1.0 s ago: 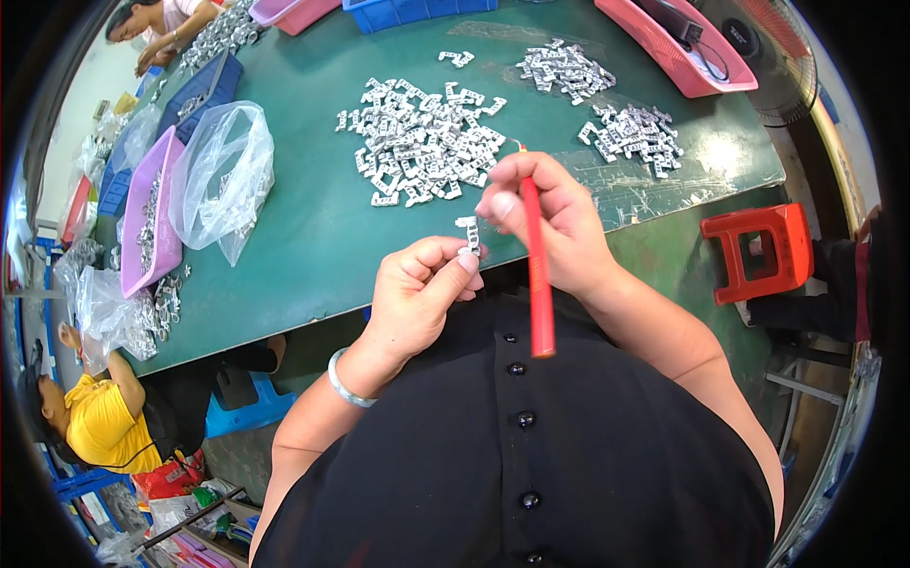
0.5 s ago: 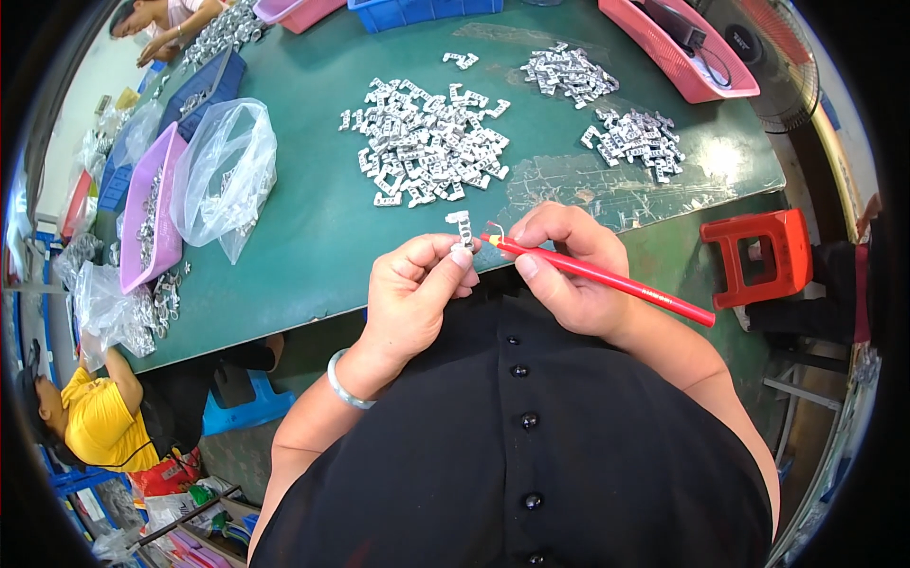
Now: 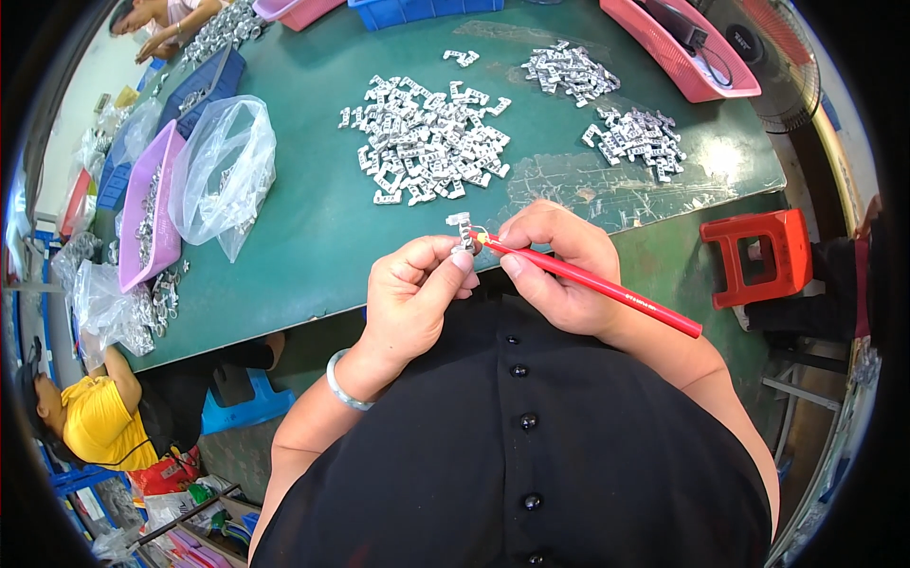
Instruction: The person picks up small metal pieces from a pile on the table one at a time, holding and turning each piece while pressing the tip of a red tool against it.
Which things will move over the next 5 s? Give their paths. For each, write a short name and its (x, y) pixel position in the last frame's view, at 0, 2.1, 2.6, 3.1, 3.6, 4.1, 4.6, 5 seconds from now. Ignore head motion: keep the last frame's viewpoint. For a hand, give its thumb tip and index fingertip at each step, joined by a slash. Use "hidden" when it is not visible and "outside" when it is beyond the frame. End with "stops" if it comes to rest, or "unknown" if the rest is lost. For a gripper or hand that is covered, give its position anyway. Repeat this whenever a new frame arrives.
red grease pencil: (586, 281) (587, 281) (595, 279) (583, 285) (594, 281) (592, 267) (584, 259) (627, 229)
small silver metal bracket: (464, 230) (468, 230) (468, 229) (469, 232) (469, 233) (467, 233) (480, 239) (534, 212)
left hand: (463, 254)/(475, 248) (466, 254)/(476, 251) (469, 253)/(479, 250) (467, 256)/(477, 253) (468, 255)/(478, 253) (466, 256)/(478, 252) (474, 261)/(486, 263) (490, 264)/(501, 254)
right hand: (510, 256)/(516, 245) (512, 257)/(517, 246) (515, 255)/(522, 243) (511, 256)/(511, 251) (520, 253)/(525, 242) (530, 227)/(522, 209) (519, 227)/(512, 197) (555, 198)/(553, 175)

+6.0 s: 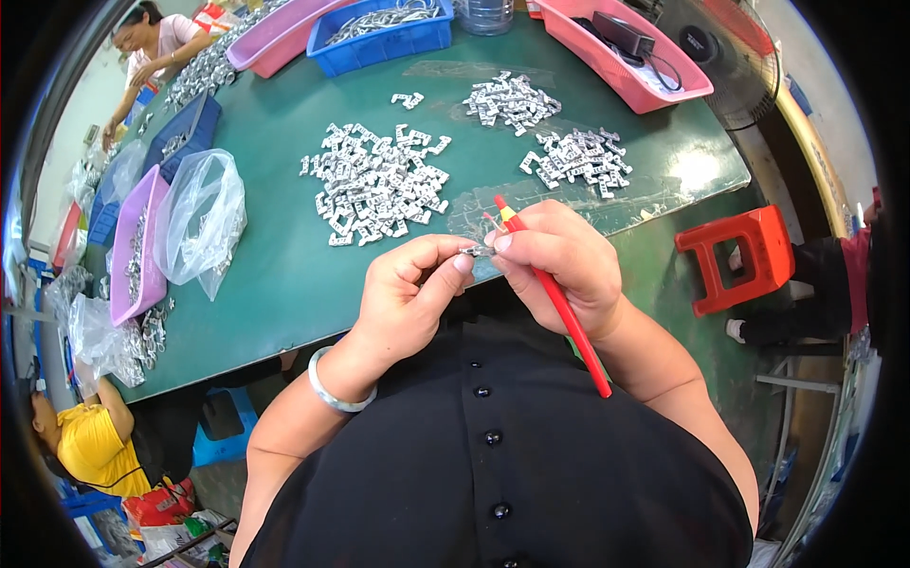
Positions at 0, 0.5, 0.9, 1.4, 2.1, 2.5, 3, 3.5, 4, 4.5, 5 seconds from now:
red grease pencil: (555, 294) (601, 181) (592, 193) (521, 263) (524, 262) (523, 266) (520, 263) (491, 298) (502, 296) (499, 296) (493, 307)
small silver metal bracket: hidden hidden hidden (430, 220) (425, 246) (425, 247) (423, 248) (417, 253) (422, 256) (416, 257) (414, 265)
left hand: (464, 260)/(476, 252) (415, 214)/(413, 193) (426, 211)/(431, 189) (410, 220)/(406, 218) (393, 248)/(405, 243) (395, 259)/(406, 246) (398, 262)/(406, 248) (418, 269)/(420, 240) (417, 270)/(423, 244) (398, 263)/(426, 248) (395, 264)/(429, 256)
right hand: (504, 249)/(506, 242) (585, 141)/(588, 125) (580, 149)/(583, 130) (464, 232)/(464, 205) (451, 243)/(447, 214) (449, 245)/(448, 215) (449, 244)/(447, 215) (436, 260)/(436, 236) (446, 260)/(441, 231) (447, 259)/(447, 229) (437, 279)/(436, 248)

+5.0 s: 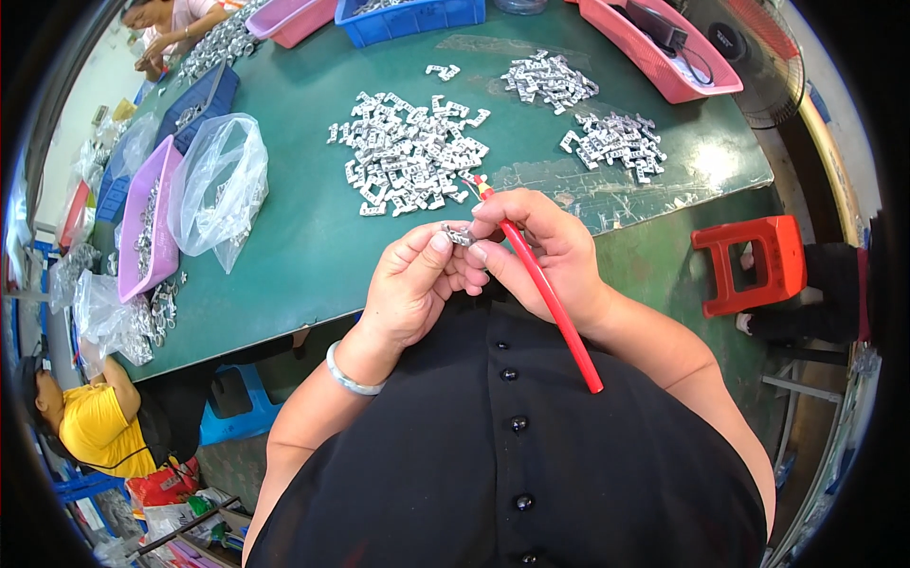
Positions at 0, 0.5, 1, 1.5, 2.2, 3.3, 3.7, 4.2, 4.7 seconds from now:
red grease pencil: (540, 283) (541, 277) (571, 91) (485, 187) (485, 263) (515, 265) (498, 285) (507, 283) (515, 277)
small silver metal bracket: hidden hidden hidden hidden (419, 230) (434, 235) (431, 242) (437, 241) (448, 245)
left hand: (437, 234)/(472, 228) (444, 232)/(475, 224) (408, 221)/(424, 212) (409, 230)/(422, 216) (397, 224)/(413, 216) unknown
right hand: (482, 251)/(485, 218) (486, 241)/(483, 212) (548, 67)/(547, 54) (462, 171)/(453, 144) (451, 245)/(444, 214) (458, 233)/(460, 210) (450, 249)/(454, 219) (460, 247)/(464, 219) (466, 245)/(467, 213)

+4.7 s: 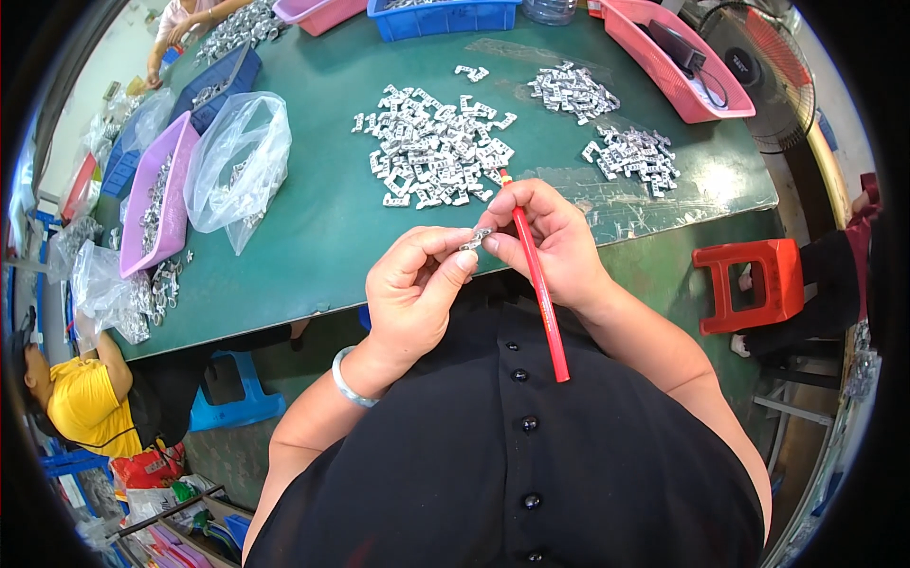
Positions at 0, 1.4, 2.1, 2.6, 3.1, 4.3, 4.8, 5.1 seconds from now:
red grease pencil: (537, 275) (553, 273) (550, 268) (568, 177) (554, 117) (520, 233) (525, 239) (528, 238)
small silver metal bracket: (475, 240) (470, 238) (477, 236) (524, 141) hidden hidden hidden hidden
left hand: (466, 258)/(469, 237) (460, 244)/(459, 218) (457, 236)/(463, 220) (444, 221)/(450, 206) (443, 224)/(450, 208) (447, 205)/(466, 196) (456, 214)/(462, 192) (444, 205)/(458, 188)
right hand: (491, 242)/(495, 210) (502, 237)/(498, 212) (502, 232)/(501, 205) (540, 137)/(539, 122) (551, 92)/(544, 77) (499, 211)/(497, 192) (496, 219)/(502, 200) (497, 215)/(504, 196)

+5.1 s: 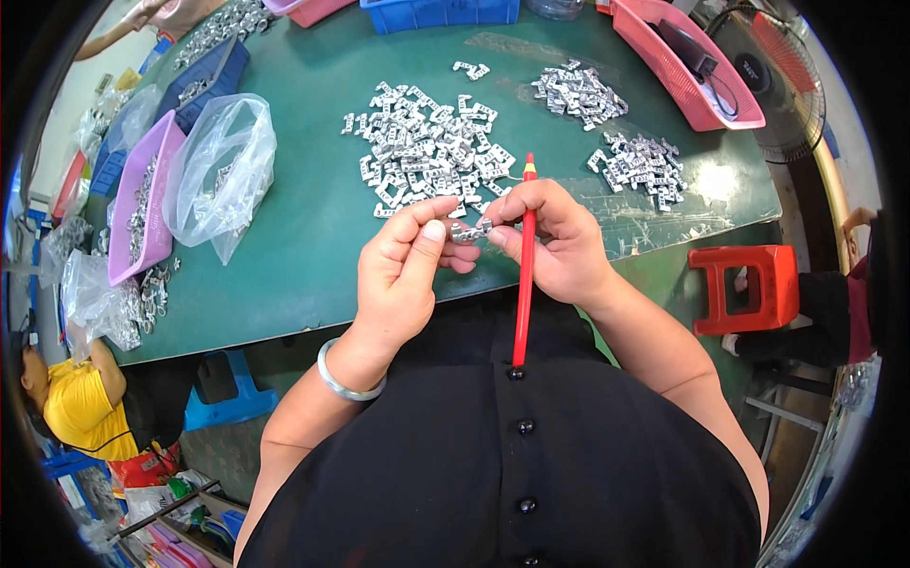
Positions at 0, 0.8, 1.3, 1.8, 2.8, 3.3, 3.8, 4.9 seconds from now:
left hand: (439, 224)/(454, 203) (444, 227)/(459, 212) (443, 234)/(449, 213) (469, 258)/(468, 242) (460, 254)/(451, 238) (479, 256)/(464, 208) (441, 227)/(468, 214) (447, 237)/(467, 245)

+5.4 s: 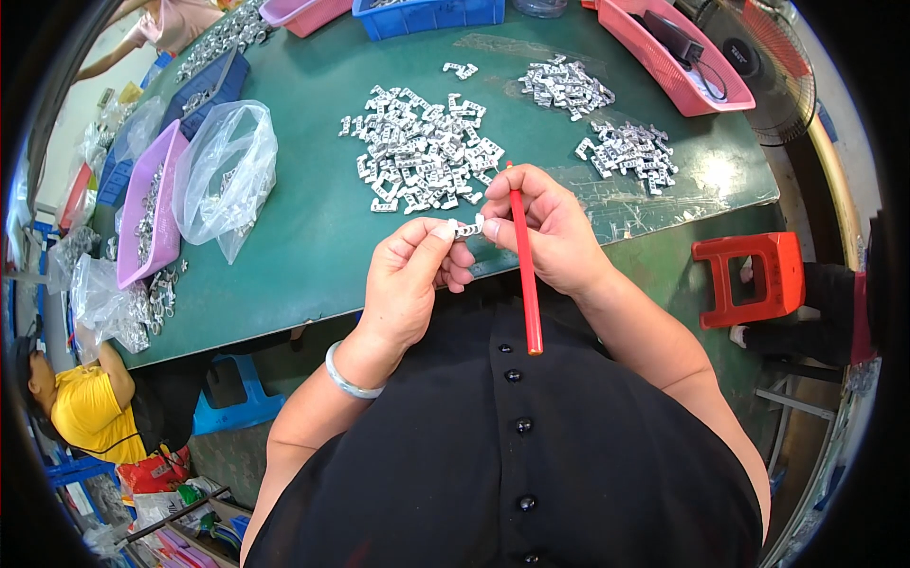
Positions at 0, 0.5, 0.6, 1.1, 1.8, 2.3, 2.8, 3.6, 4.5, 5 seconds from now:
red grease pencil: (525, 257) (526, 260) (526, 262) (520, 269) (511, 273) (514, 236) (473, 217) (487, 249) (526, 251) (527, 257)
small silver metal bracket: (466, 229) (466, 230) (465, 232) (462, 235) (469, 243) (334, 182) hidden hidden hidden hidden
left hand: (444, 225)/(460, 237) (440, 226)/(458, 236) (440, 225)/(459, 237) (439, 225)/(462, 234) (455, 236)/(462, 241) (318, 189)/(320, 186) (326, 175)/(319, 166) (427, 207)/(437, 206) (427, 219)/(443, 217) (431, 225)/(443, 222)
right hand: (487, 223)/(492, 197) (488, 225)/(493, 199) (487, 228)/(491, 200) (483, 236)/(485, 207) (483, 242)/(484, 219) (506, 209)/(506, 190) (469, 198)/(469, 177) (468, 227)/(460, 218) (479, 218)/(482, 194) (481, 221)/(483, 193)

